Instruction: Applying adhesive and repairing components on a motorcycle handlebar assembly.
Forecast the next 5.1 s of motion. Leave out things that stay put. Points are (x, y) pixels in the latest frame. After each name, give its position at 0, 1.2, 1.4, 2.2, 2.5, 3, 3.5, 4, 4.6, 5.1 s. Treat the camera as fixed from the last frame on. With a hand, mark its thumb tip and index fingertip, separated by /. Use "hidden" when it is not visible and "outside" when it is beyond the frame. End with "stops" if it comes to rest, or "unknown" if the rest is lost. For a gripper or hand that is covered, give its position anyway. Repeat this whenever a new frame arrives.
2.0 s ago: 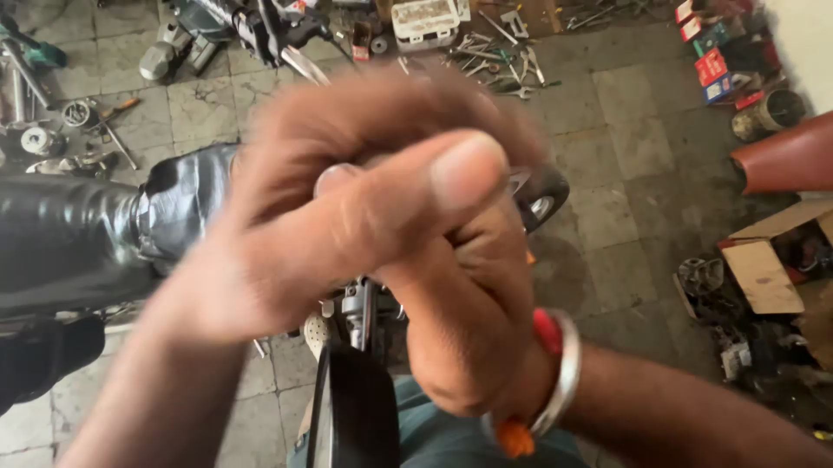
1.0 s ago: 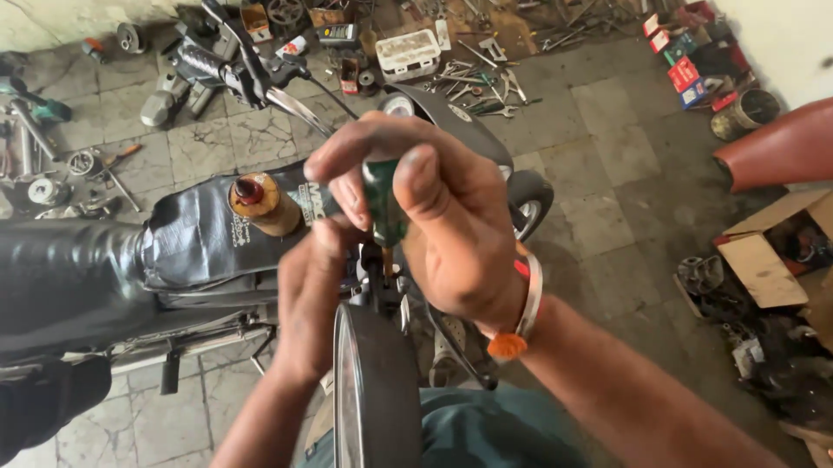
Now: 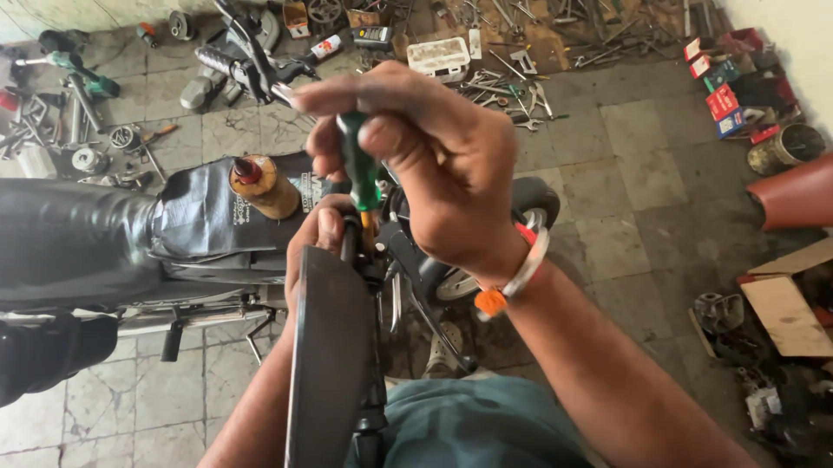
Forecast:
green-handled screwdriver: (363, 189) (379, 161) (373, 162) (437, 115) (414, 106) (335, 118) (294, 124) (306, 151) (339, 148) (361, 158)
motorcycle handlebar assembly with mirrors: (349, 175) (347, 188) (346, 191) (396, 173) (382, 167) (353, 174) (345, 166) (350, 164) (357, 166) (374, 167)
black switch housing cover: (368, 266) hidden hidden (398, 221) (398, 221) (398, 221) (398, 221) (385, 206) (369, 204) (387, 186)
black throttle grip: (374, 383) (393, 364) (394, 362) (404, 297) (397, 294) (378, 286) (359, 241) (346, 240) hidden hidden
left hand: (325, 207)/(368, 215) (324, 389)/(326, 368) (307, 378)/(343, 363) (410, 335)/(385, 333) (408, 335)/(378, 330) (360, 295)/(346, 295) (336, 238)/(309, 266) (348, 238)/(319, 269) (331, 240)/(328, 264) (382, 240)/(326, 254)
right hand: (357, 139)/(326, 109) (372, 77)/(335, 68) (334, 111)/(322, 82) (393, 70)/(375, 32) (375, 40)/(348, 18) unknown

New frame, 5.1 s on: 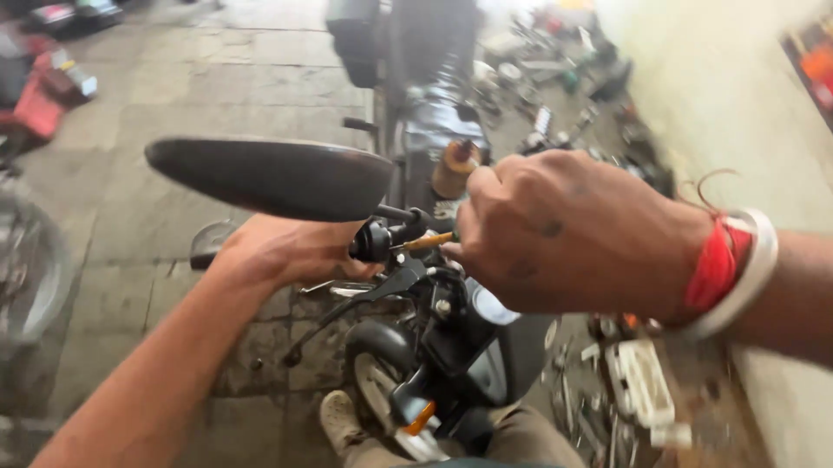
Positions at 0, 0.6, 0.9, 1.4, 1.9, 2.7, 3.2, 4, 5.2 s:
green-handled screwdriver: (436, 239) (421, 237) (417, 230) (426, 237) (435, 243) (442, 271) (422, 258) (446, 244) (435, 194)
motorcycle handlebar assembly with mirrors: (449, 266) (471, 264) (464, 254) (479, 284) (479, 274) (483, 275) (474, 274) (482, 278) (480, 283)
black switch housing cover: (372, 242) (386, 235) (374, 238) (409, 249) (396, 238) (401, 263) (391, 265) (396, 262) (392, 270)
left hand: (373, 265)/(372, 211) (381, 275)/(380, 208) (385, 266)/(375, 209) (385, 281)/(361, 247) (369, 276)/(340, 232) (379, 286)/(357, 214) (369, 286)/(361, 212) (376, 278)/(345, 212) (376, 282)/(363, 215)
right hand: (479, 224)/(517, 235) (452, 197)/(450, 209) (459, 205)/(478, 208) (471, 218)/(464, 206) (472, 240)/(490, 236) (476, 256)/(486, 257) (459, 225)/(488, 242) (487, 207)/(485, 205) (480, 174)/(468, 174)

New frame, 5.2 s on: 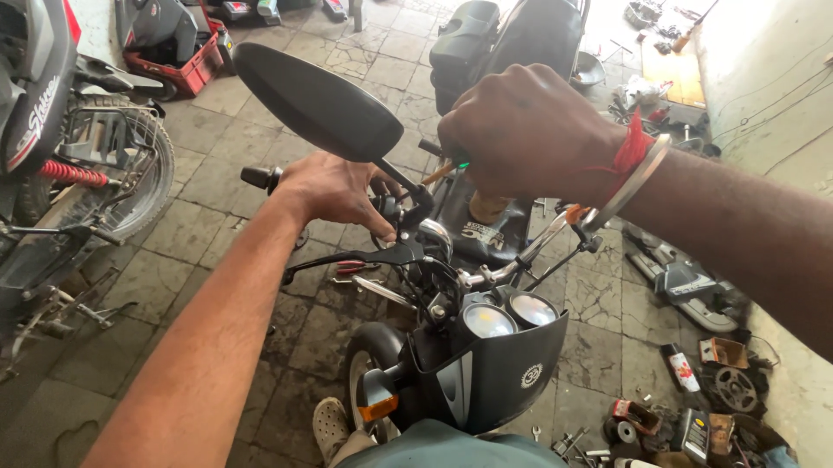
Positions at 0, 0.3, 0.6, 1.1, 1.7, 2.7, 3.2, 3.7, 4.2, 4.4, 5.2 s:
green-handled screwdriver: (446, 169) (437, 172) (418, 179) (419, 175) (421, 174) (420, 176) (418, 166) (403, 185) (408, 182) (419, 170) (416, 171)
right hand: (488, 159)/(478, 158) (469, 172)/(481, 166) (453, 178)/(456, 152) (446, 172)/(461, 147) (453, 166)/(466, 148) (452, 161)/(467, 146) (460, 145)/(461, 133) (449, 137)/(457, 138) (439, 143)/(452, 140) (454, 153)/(466, 140) (451, 153)/(459, 141)

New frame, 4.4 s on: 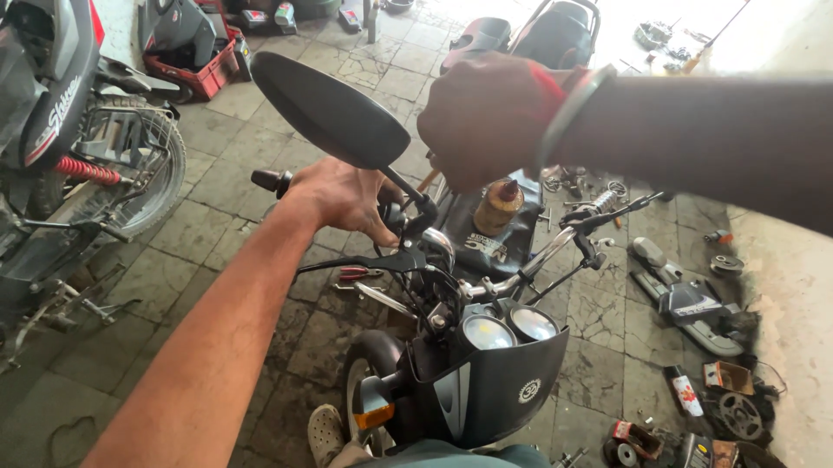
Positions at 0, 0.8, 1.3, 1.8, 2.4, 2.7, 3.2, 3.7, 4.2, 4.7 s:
green-handled screwdriver: (429, 179) (427, 180) (421, 181) (424, 183) (426, 179) (428, 177) (421, 182) (422, 177) (461, 164) (568, 293)
black switch housing cover: (392, 216) (390, 216) (389, 215) (386, 214) (386, 214) (384, 212) (380, 210) (381, 209) (377, 211) (370, 199)
left hand: (387, 254)/(397, 201) (386, 252)/(395, 202) (386, 251)/(393, 201) (384, 252)/(391, 201) (382, 251)/(391, 202) (382, 250)/(389, 197) (381, 242)/(390, 200) (383, 243)/(381, 197) (379, 246)/(382, 197) (382, 237)/(376, 183)
right hand: (464, 164)/(477, 152) (461, 164)/(470, 152) (461, 163)/(460, 153) (463, 173)/(469, 152) (457, 168)/(456, 152) (452, 174)/(450, 155) (458, 175)/(458, 161) (467, 163)/(472, 157) (484, 173)/(508, 173) (579, 311)/(570, 307)

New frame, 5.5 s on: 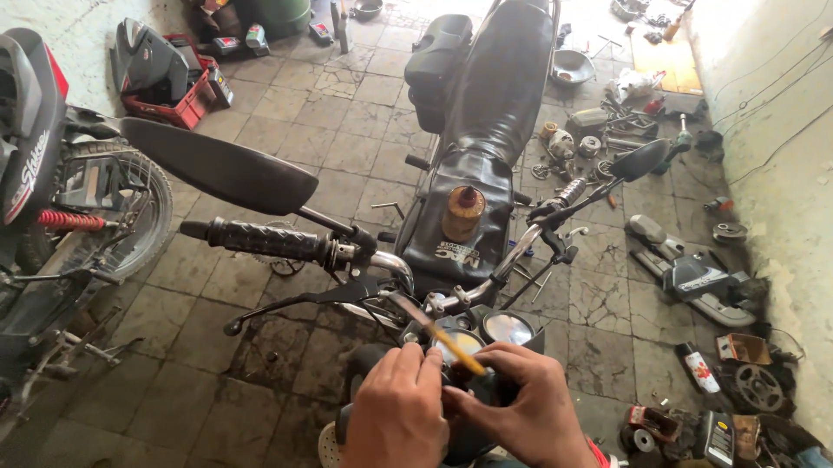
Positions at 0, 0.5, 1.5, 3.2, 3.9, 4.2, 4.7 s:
green-handled screwdriver: (456, 351) (547, 188) (474, 178) hidden hidden hidden hidden
motorcycle handlebar assembly with mirrors: (456, 300) (456, 300) (456, 300) (444, 287) stops
black switch housing cover: (456, 377) (530, 205) hidden hidden hidden hidden hidden
black throttle grip: (267, 241) (267, 241) (267, 241) (255, 233) (261, 228) stops
left hand: (440, 392)/(431, 350) (446, 372)/(414, 330) (343, 432)/(336, 418) (280, 231)/(285, 205) (286, 227)/(287, 203) (288, 224)/(289, 202) (290, 215)/(291, 197)
right hand: (452, 397)/(463, 367) (522, 219)/(532, 204) (474, 179)/(484, 182) unknown

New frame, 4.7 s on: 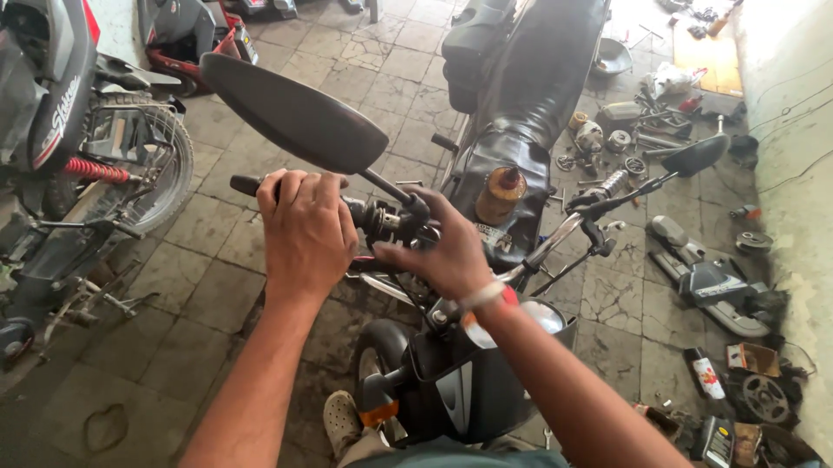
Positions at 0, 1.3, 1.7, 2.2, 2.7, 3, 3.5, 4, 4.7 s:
black throttle grip: (312, 203) (314, 193) (312, 196) (321, 193) (317, 188) (314, 188) (312, 189) (309, 186) (307, 182)
left hand: (340, 197)/(341, 179) (365, 198)/(351, 197) (367, 199)/(351, 202) (372, 194)/(354, 200) (373, 193)/(356, 200) (373, 193)/(355, 199) (373, 186)/(355, 202) (373, 184)/(354, 197) (372, 184)/(355, 194)
right hand: (383, 256)/(409, 190) (386, 230)/(405, 201) (360, 284)/(385, 261) (382, 236)/(372, 222) (382, 231)/(367, 225) (379, 227)/(362, 228) (385, 237)/(375, 234) (385, 235)/(371, 231) (392, 229)/(365, 228)

